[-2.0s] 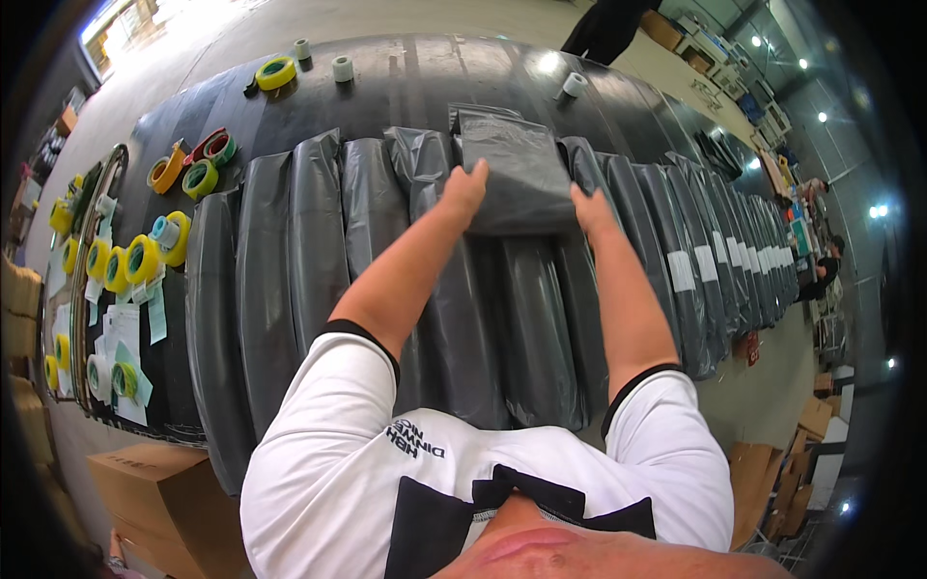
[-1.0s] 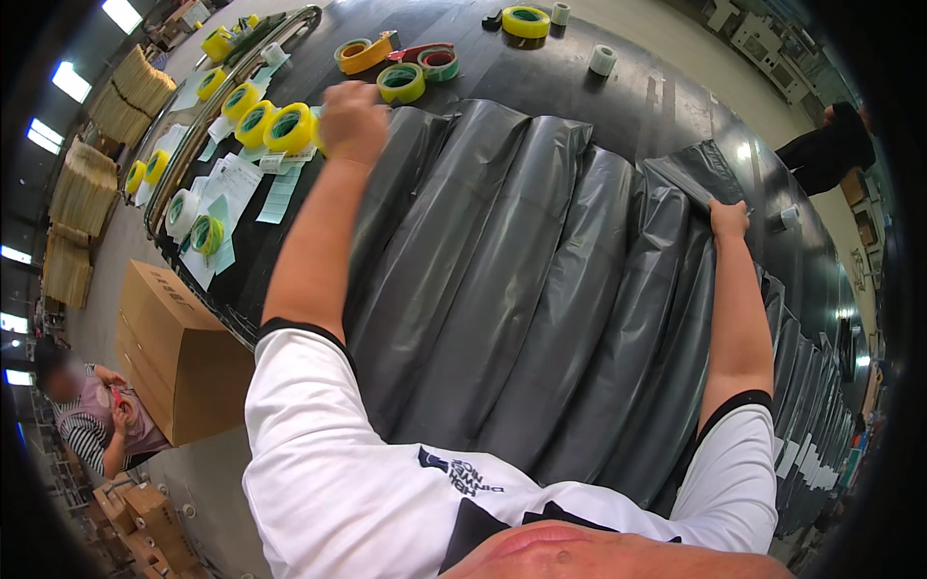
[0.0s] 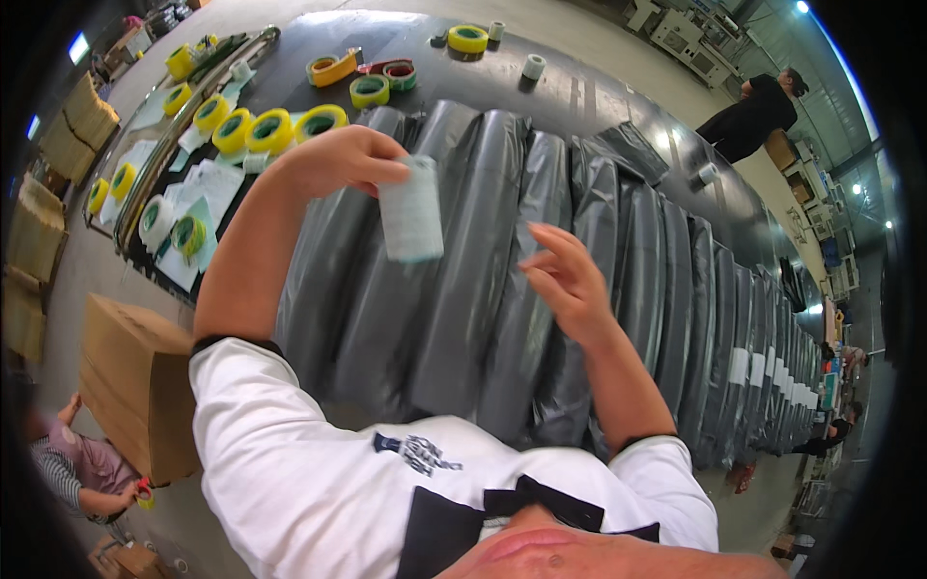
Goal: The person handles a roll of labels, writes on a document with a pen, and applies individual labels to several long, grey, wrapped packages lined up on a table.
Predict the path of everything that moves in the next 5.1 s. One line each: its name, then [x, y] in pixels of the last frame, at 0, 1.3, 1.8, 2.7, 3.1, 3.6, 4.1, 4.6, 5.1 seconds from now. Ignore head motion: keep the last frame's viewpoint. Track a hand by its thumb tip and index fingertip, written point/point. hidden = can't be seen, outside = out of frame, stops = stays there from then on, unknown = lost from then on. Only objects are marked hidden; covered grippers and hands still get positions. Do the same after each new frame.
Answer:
label roll with blue backing: [410, 210] [299, 282] [305, 282] [310, 317] [313, 326] [317, 330] [329, 319] [322, 325] [383, 375]
left hand: [409, 167]/[408, 176] [272, 302]/[268, 275] [281, 295]/[283, 282] [280, 327]/[281, 319] [281, 331]/[284, 317] [285, 334]/[287, 317] [313, 340]/[318, 304] [308, 340]/[319, 317] [281, 162]/[292, 167]
right hand: [534, 278]/[539, 232] [326, 295]/[340, 286] [315, 297]/[336, 284] [323, 355]/[322, 333] [324, 361]/[319, 340] [326, 363]/[320, 343] [317, 337]/[331, 325] [316, 346]/[323, 331] [410, 389]/[410, 367]

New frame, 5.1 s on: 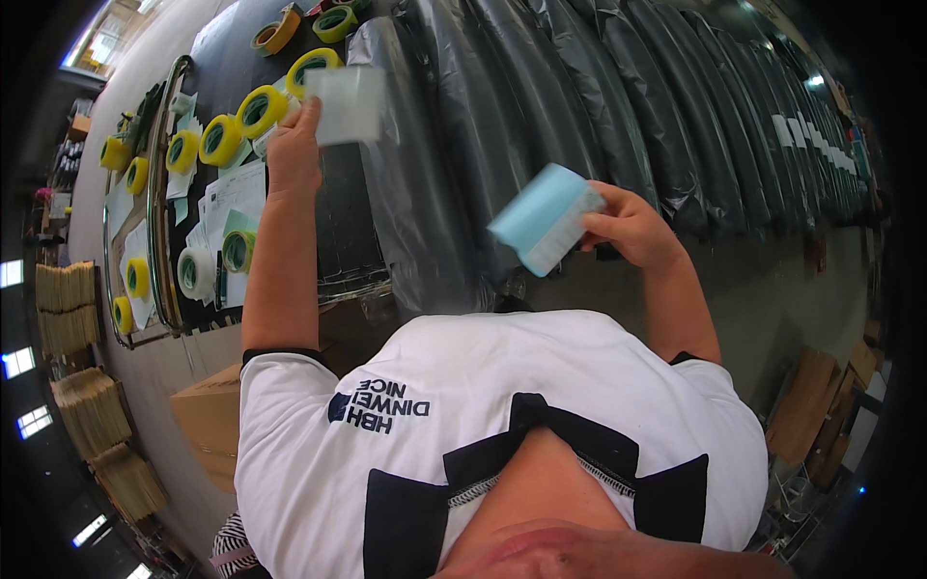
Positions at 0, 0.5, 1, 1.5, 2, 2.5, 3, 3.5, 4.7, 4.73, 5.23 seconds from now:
label roll with blue backing: [550, 223] [571, 226] [542, 229] [521, 196] [569, 181] [629, 208] [657, 181] [638, 191] [628, 166] [630, 167] [688, 198]
white printed label: [345, 106] [412, 155] [423, 162] [409, 163] stops
white printed label: hidden hidden hidden hidden hidden [518, 144] [469, 123] [472, 127] [488, 122] stops
left hand: [313, 103]/[325, 103] [413, 183]/[418, 173] [435, 158]/[429, 133] [503, 216]/[494, 181] [555, 221]/[552, 158] [505, 120]/[515, 127] [482, 146]/[486, 131] [506, 165]/[499, 133] [609, 180]/[616, 160] [610, 179]/[615, 161] [485, 12]/[486, 14]
right hand: [586, 219]/[569, 203] [608, 224]/[589, 207] [577, 215]/[557, 202] [571, 177]/[545, 187] [583, 207]/[586, 193] [656, 201]/[646, 195] [690, 171]/[671, 162] [674, 181]/[655, 171] [627, 184]/[626, 174] [628, 186]/[627, 177] [712, 197]/[701, 191]

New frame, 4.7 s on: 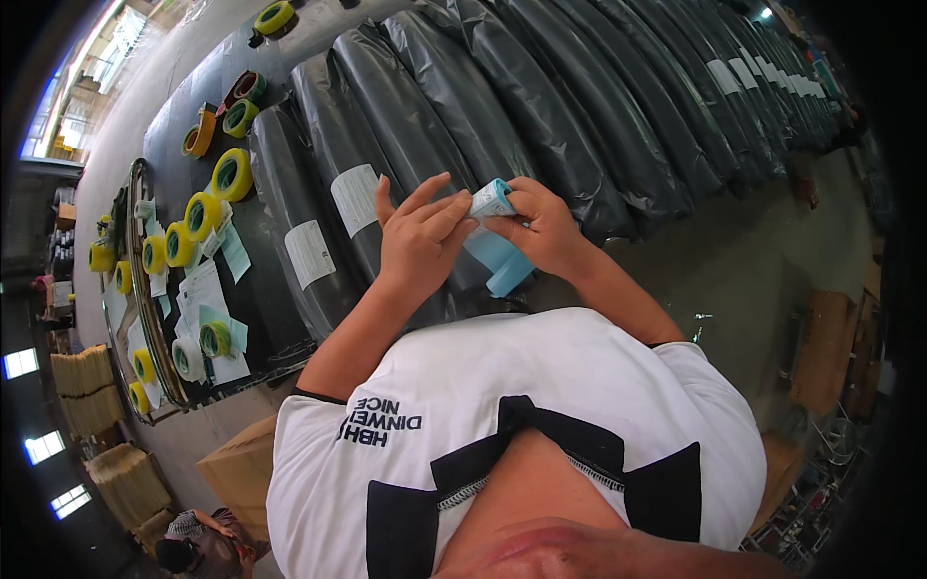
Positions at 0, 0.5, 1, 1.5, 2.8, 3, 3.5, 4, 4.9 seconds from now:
label roll with blue backing: [488, 201] [574, 209] [585, 200] [571, 202] [619, 150] [627, 149] [691, 164] [679, 166] [605, 148]
white printed label: hidden [342, 82] [419, 147] [426, 158] stops
white printed label: hidden hidden hidden hidden hidden hidden [415, 27] [485, 122] [488, 127]
left hand: [468, 222]/[469, 202] [324, 89]/[329, 87] [421, 174]/[420, 163] [452, 183]/[440, 158] [615, 184]/[610, 141] [615, 176]/[613, 150] [423, 62]/[419, 56] [492, 154]/[487, 139] [601, 171]/[584, 168]
right hand: [489, 223]/[489, 212] [603, 199]/[592, 195] [620, 185]/[601, 180] [607, 190]/[588, 185] [634, 166]/[629, 156] [638, 166]/[636, 156] [720, 150]/[708, 150] [711, 148]/[698, 148] [636, 140]/[618, 144]

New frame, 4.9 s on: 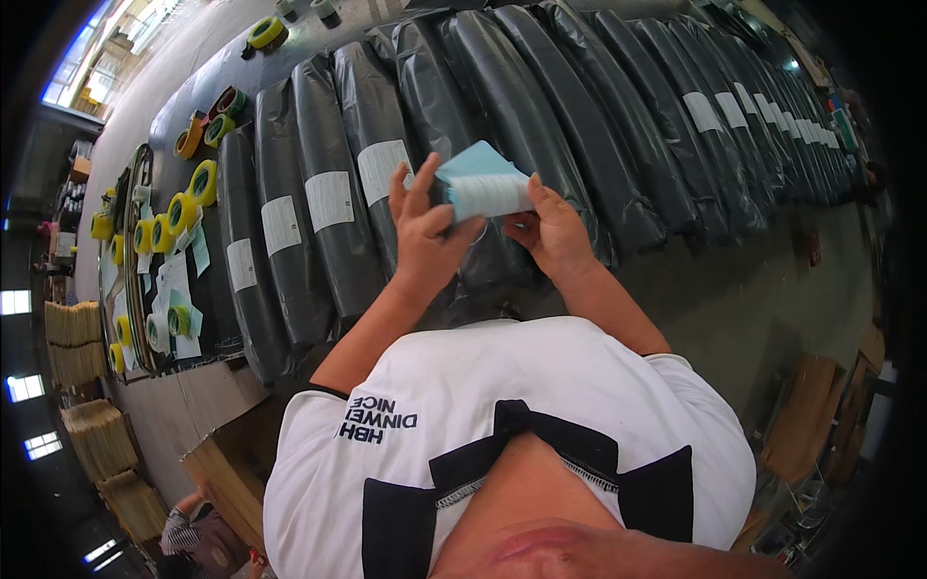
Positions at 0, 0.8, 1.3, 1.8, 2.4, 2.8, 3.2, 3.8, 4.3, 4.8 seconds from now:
label roll with blue backing: [490, 194] [515, 189] [680, 221] [666, 217] [625, 188] [584, 174] [694, 165] [709, 180] [710, 206] [714, 199]
white printed label: hidden hidden [394, 60] [455, 133] [452, 136] [452, 147] stops
white printed label: hidden hidden hidden hidden hidden hidden hidden hidden [511, 53] [536, 117]
left hand: [475, 220]/[456, 216] [507, 225]/[513, 196] [381, 69]/[383, 64] [455, 167]/[457, 152] [487, 173]/[487, 158] [568, 200]/[550, 184] [669, 153]/[651, 143] [693, 198]/[692, 178] [489, 50]/[488, 54] [521, 148]/[524, 136]
right hand: [531, 185]/[515, 189] [534, 217]/[538, 215] [715, 208]/[702, 208] [707, 201]/[689, 197] [679, 182]/[659, 178] [634, 166]/[610, 170] [706, 194]/[707, 181] [717, 189]/[711, 199] [730, 187]/[724, 197] [739, 182]/[724, 185]

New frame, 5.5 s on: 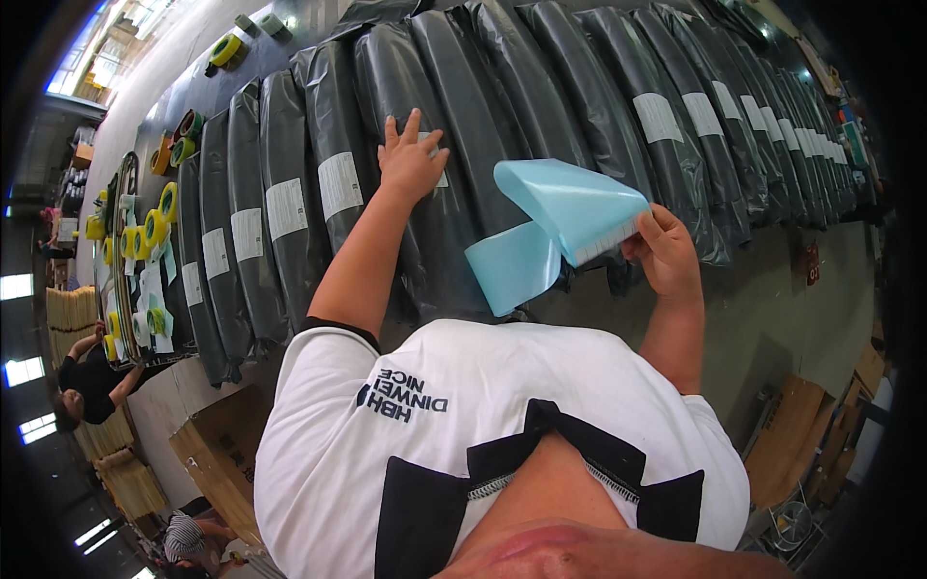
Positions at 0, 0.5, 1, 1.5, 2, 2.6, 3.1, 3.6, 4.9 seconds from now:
label roll with blue backing: [604, 234] [543, 187] [523, 183] [524, 182] [614, 186] [640, 251] [701, 268] [687, 265] [754, 215]
white printed label: hidden hidden hidden hidden hidden hidden [486, 94] [492, 141] [496, 146]
left hand: [448, 162]/[437, 138] [530, 236]/[507, 206] [509, 205]/[485, 192] [471, 170]/[475, 165] [578, 207]/[570, 184] [616, 249]/[609, 232] [461, 113]/[467, 93] [481, 167]/[489, 145] [738, 199]/[729, 205]
right hand: [645, 211]/[626, 213] [595, 168]/[569, 180] [581, 174]/[555, 183] [554, 207]/[571, 192] [628, 225]/[641, 215] [659, 262]/[669, 248] [725, 270]/[721, 257] [712, 265]/[708, 254] [764, 243]/[769, 229]

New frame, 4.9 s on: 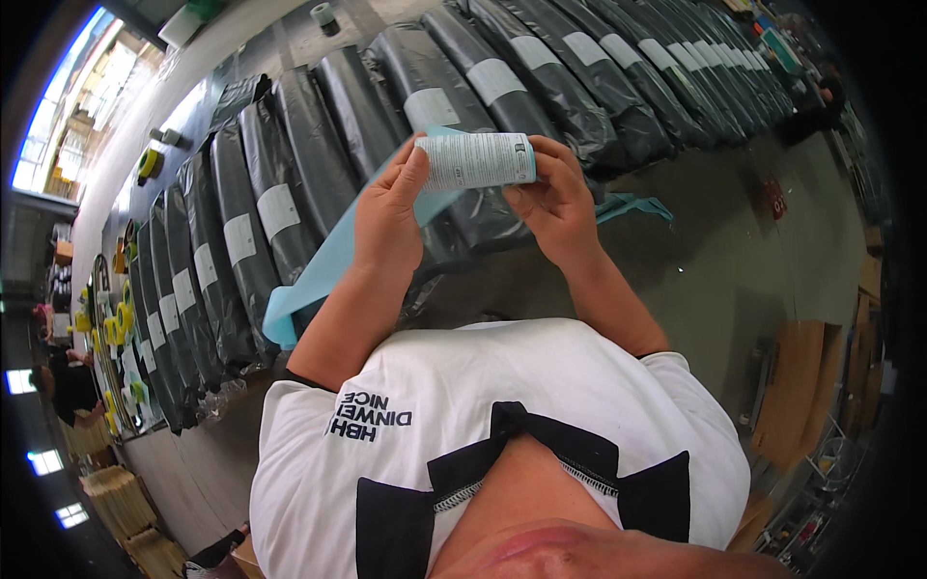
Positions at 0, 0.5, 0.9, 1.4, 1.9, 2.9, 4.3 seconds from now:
label roll with blue backing: [475, 161] [516, 157] [471, 181] [491, 210] [501, 214] [460, 171] [461, 212]
white printed label: hidden hidden hidden [277, 112] [331, 177] [322, 178] [322, 178]
left hand: [420, 159]/[439, 168] [478, 188]/[450, 141] [451, 215]/[451, 183] [279, 142]/[277, 131] [332, 198]/[331, 185] [383, 216]/[366, 197] [443, 219]/[445, 204]
right hand: [512, 185]/[519, 164] [543, 183]/[555, 170] [476, 194]/[490, 183] [515, 188]/[512, 186] [530, 187]/[525, 188] [498, 156]/[496, 169] [474, 219]/[484, 210]

